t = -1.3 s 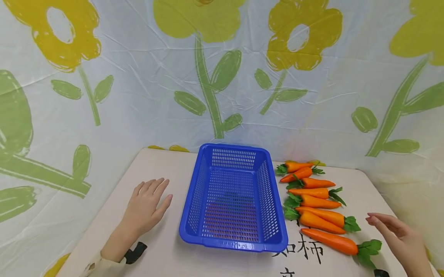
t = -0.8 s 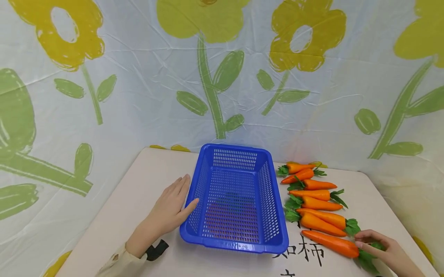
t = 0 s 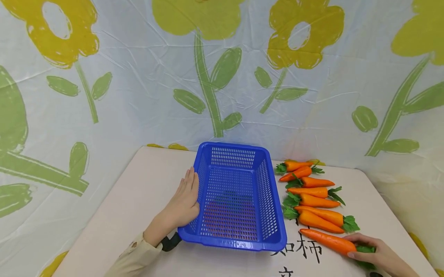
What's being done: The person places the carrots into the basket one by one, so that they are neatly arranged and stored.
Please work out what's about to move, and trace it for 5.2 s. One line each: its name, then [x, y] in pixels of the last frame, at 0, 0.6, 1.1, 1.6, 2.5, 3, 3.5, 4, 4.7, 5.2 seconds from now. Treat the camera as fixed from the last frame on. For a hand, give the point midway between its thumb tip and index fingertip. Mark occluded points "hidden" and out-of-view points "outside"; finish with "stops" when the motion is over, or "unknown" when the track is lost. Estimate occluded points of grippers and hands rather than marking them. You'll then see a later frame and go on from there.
orange toy carrot with green leaves: [332, 242] [335, 241] [340, 235] [340, 223] [333, 183] [325, 160] [307, 140] [273, 130] [243, 133] [234, 146]
right hand: [347, 245] [351, 245] [357, 241] [357, 230] [349, 190] [340, 165] [323, 144] [290, 133] [256, 135] [247, 148]

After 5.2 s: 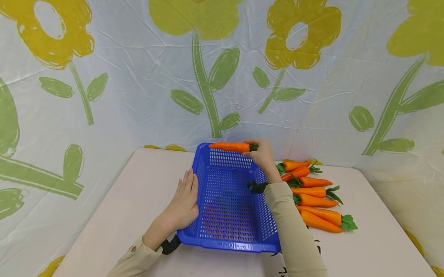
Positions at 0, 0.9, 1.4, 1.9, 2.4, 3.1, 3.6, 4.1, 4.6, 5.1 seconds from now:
orange toy carrot with green leaves: [232, 147] [229, 168] [229, 168] [229, 169] [229, 170] [229, 176] stops
right hand: [246, 148] [241, 167] [243, 169] [244, 169] [245, 163] [250, 147] [278, 147] [323, 162] [338, 201] [338, 218]

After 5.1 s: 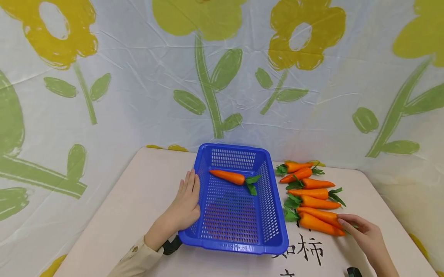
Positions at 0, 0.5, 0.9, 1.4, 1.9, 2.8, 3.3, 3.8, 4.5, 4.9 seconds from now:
orange toy carrot with green leaves: [318, 224] [317, 222] [319, 227] [319, 228] [320, 227] [327, 217] [325, 199] [318, 182] [278, 152] [264, 141]
right hand: [340, 221] [337, 228] [335, 235] [335, 236] [337, 234] [342, 223] [340, 205] [332, 186] unknown

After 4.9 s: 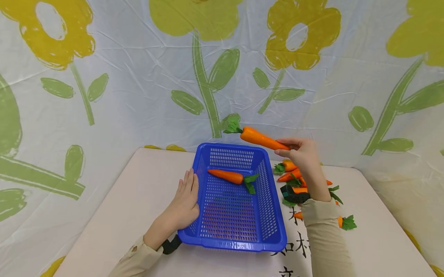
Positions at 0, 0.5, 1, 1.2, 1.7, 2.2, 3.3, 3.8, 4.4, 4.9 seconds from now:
orange toy carrot with green leaves: [261, 139] [235, 148] [227, 167] [225, 175] [226, 179] [227, 175] stops
right hand: [278, 146] [252, 153] unknown

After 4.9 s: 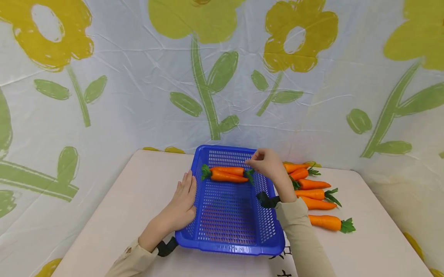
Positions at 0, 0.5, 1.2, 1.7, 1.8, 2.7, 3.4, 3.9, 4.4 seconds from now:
orange toy carrot with green leaves: [323, 222] [323, 222] [323, 222] [323, 222] [323, 222] [317, 215] [320, 218] [320, 216] [319, 212]
right hand: [251, 164] [282, 166] [333, 187] [338, 209] [337, 211] [330, 221] [330, 221] [331, 220] [329, 213]

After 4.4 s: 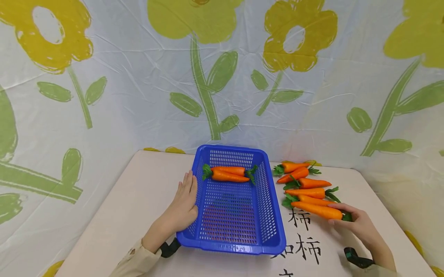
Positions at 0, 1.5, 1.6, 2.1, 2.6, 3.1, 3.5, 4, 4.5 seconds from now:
orange toy carrot with green leaves: [321, 210] [298, 166] [294, 163] [273, 154] [250, 149] [235, 155] [229, 167] [227, 179] [227, 182]
right hand: [330, 212] [308, 169] [304, 166] [282, 156] [259, 151] [243, 156] [237, 168] [235, 178] [237, 184]

